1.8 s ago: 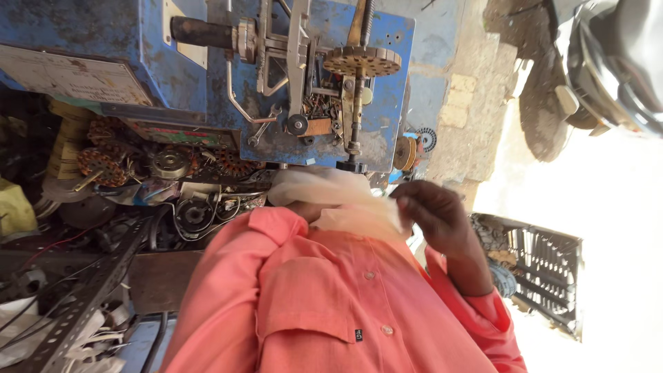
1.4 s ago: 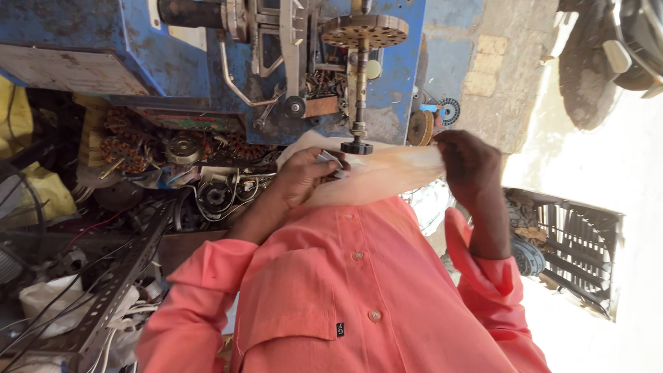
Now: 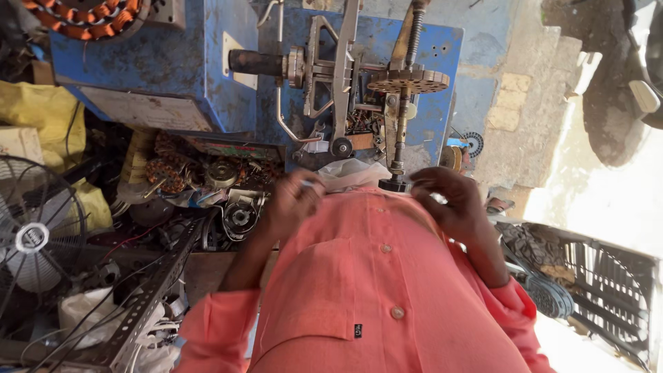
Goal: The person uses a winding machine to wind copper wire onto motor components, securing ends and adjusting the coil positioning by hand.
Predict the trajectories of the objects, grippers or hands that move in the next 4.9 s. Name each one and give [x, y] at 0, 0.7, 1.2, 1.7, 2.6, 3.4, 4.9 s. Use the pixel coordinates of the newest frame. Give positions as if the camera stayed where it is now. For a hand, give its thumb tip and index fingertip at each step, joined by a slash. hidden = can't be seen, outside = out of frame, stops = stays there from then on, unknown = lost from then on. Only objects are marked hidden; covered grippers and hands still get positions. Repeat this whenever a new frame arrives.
bare slotted steel stator core: [408, 81] [408, 81] [408, 81] [408, 81] [408, 81] [408, 81] [432, 91]
small white insulation paper piece: [309, 185] [407, 141] [416, 146] [413, 140] [426, 132] [454, 78] hidden
left hand: [318, 185]/[319, 181] [401, 169]/[407, 119] [410, 168]/[422, 148] [405, 144]/[407, 138] [418, 128]/[421, 116] [441, 76]/[451, 75] [450, 59]/[461, 46]
right hand: [414, 194]/[411, 180] [416, 150]/[412, 147] [428, 149]/[421, 139] [419, 148]/[421, 140] [421, 136]/[440, 119] [420, 119]/[433, 84] [417, 120]/[443, 78]

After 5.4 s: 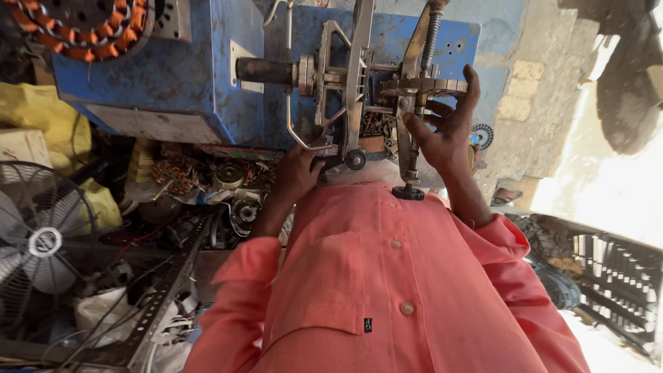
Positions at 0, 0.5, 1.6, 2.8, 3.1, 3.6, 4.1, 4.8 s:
small white insulation paper piece: hidden [328, 147] [384, 171] [406, 160] [400, 161] [411, 159] [408, 165] [406, 168]
left hand: [322, 163]/[324, 144] [323, 153]/[322, 146] [378, 191]/[387, 173] [396, 164]/[399, 155] [394, 167]/[403, 154] [403, 159]/[403, 155] [405, 167]/[407, 164] [401, 169]/[404, 166]
right hand: [411, 121]/[469, 73] [431, 142]/[459, 109] [404, 149]/[369, 154] [413, 169]/[413, 161] [404, 163]/[402, 157] [418, 166]/[415, 160] [418, 166]/[413, 164] [416, 167]/[411, 165]

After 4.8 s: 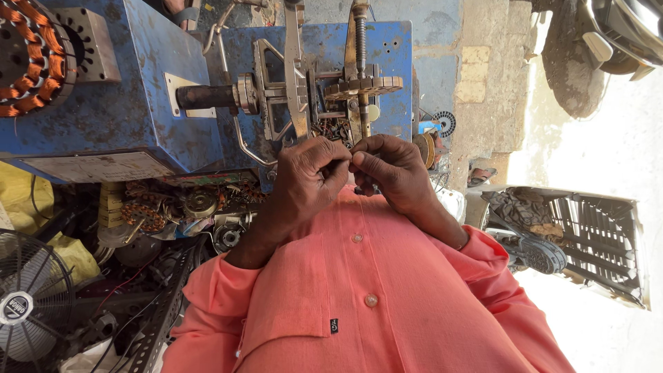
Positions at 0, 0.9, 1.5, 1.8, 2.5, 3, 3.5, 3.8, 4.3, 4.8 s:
small white insulation paper piece: [351, 159] [354, 152] [357, 151] [361, 150] [366, 153] [358, 132] [367, 142] [372, 139] [348, 102] [379, 68]
left hand: [346, 160]/[346, 156] [343, 158]/[347, 145] [358, 169]/[362, 151] [360, 174]/[364, 156] [362, 173]/[365, 155] [359, 142]/[356, 135] [364, 145]/[366, 137] [364, 155]/[370, 144] [348, 107]/[347, 97] [374, 65]/[377, 60]
right hand: [361, 156]/[357, 155] [371, 141]/[354, 140] [374, 146]/[349, 128] [372, 147]/[349, 130] [373, 150]/[346, 135] [379, 139]/[369, 137] [375, 144]/[376, 140] [377, 146]/[380, 143] [382, 130]/[393, 98] [391, 126]/[407, 90]

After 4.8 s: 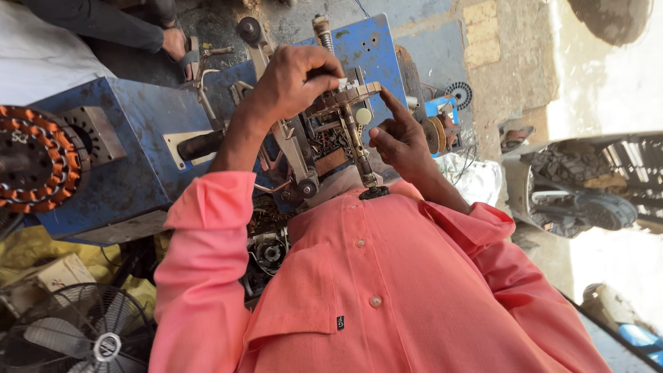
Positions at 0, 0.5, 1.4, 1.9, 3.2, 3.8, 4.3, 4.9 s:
small white insulation paper piece: hidden hidden hidden [377, 150] [361, 145] [332, 91] [353, 89] [354, 87]
left hand: [336, 83]/[338, 77] [349, 85]/[359, 80] [344, 86]/[354, 67] [369, 149]/[375, 138] [356, 161]/[357, 148] [330, 86]/[333, 81] [343, 91]/[353, 83] [343, 102]/[347, 66]
right hand: [373, 132]/[384, 92] [373, 132]/[383, 89] [379, 130]/[384, 94] [386, 164]/[360, 112] [368, 152]/[368, 143] [353, 138]/[385, 77] stops

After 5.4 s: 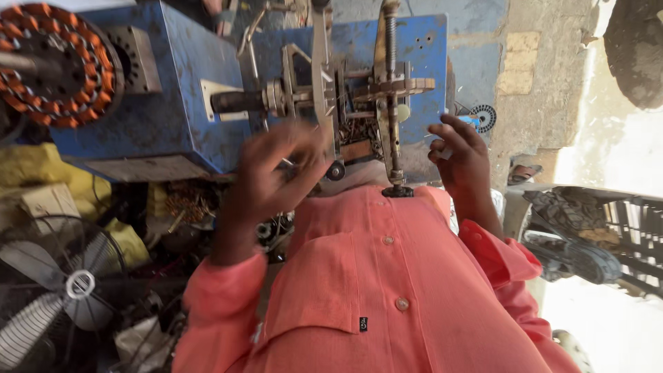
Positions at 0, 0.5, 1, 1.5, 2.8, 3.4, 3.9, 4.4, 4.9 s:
small white insulation paper piece: [444, 153] [438, 143] [434, 152] [409, 157] [381, 148] [395, 143] [386, 65] [420, 74] [422, 72]
left hand: [331, 167]/[327, 141] [310, 157]/[312, 149] [319, 161]/[313, 150] [320, 181]/[318, 176] [376, 152]/[376, 145] [388, 150]/[387, 141] [385, 62]/[388, 57] [411, 77]/[422, 70] [409, 73]/[419, 65]
right hand: [442, 131]/[445, 115] [444, 121]/[437, 112] [439, 130]/[433, 120] [412, 153]/[406, 146] [387, 153]/[388, 146] [399, 152]/[406, 142] [391, 133]/[455, 75] [394, 132]/[432, 83] [395, 133]/[434, 83]

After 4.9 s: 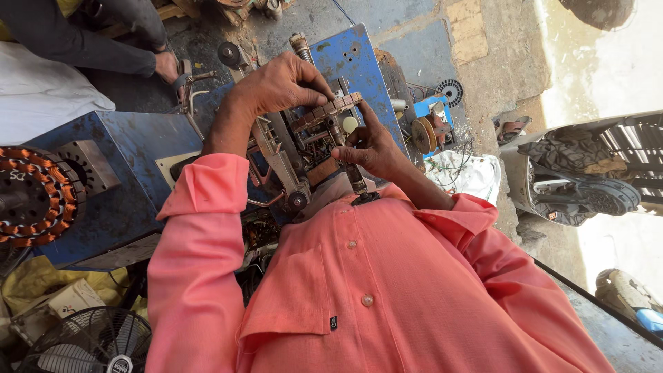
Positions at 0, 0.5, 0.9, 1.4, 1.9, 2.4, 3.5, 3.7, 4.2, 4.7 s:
small white insulation paper piece: hidden hidden hidden [297, 204] [313, 183] [311, 166] [330, 171] [331, 146] [340, 99] [345, 102]
left hand: [326, 101]/[334, 92] [321, 112]/[324, 81] [292, 239]/[293, 230] [290, 203]/[289, 195] [308, 209]/[302, 195] [304, 167]/[300, 159] [321, 182]/[320, 171] [320, 151]/[319, 142] [328, 102]/[336, 95] [333, 107]/[345, 96]
right hand: [336, 154]/[362, 98] [338, 155]/[369, 97] [391, 135]/[390, 120] [379, 142]/[376, 130] [328, 184]/[326, 184] [323, 178]/[321, 167] [339, 184]/[337, 178] [343, 163]/[349, 133] [340, 157]/[374, 86] [341, 158]/[375, 86]

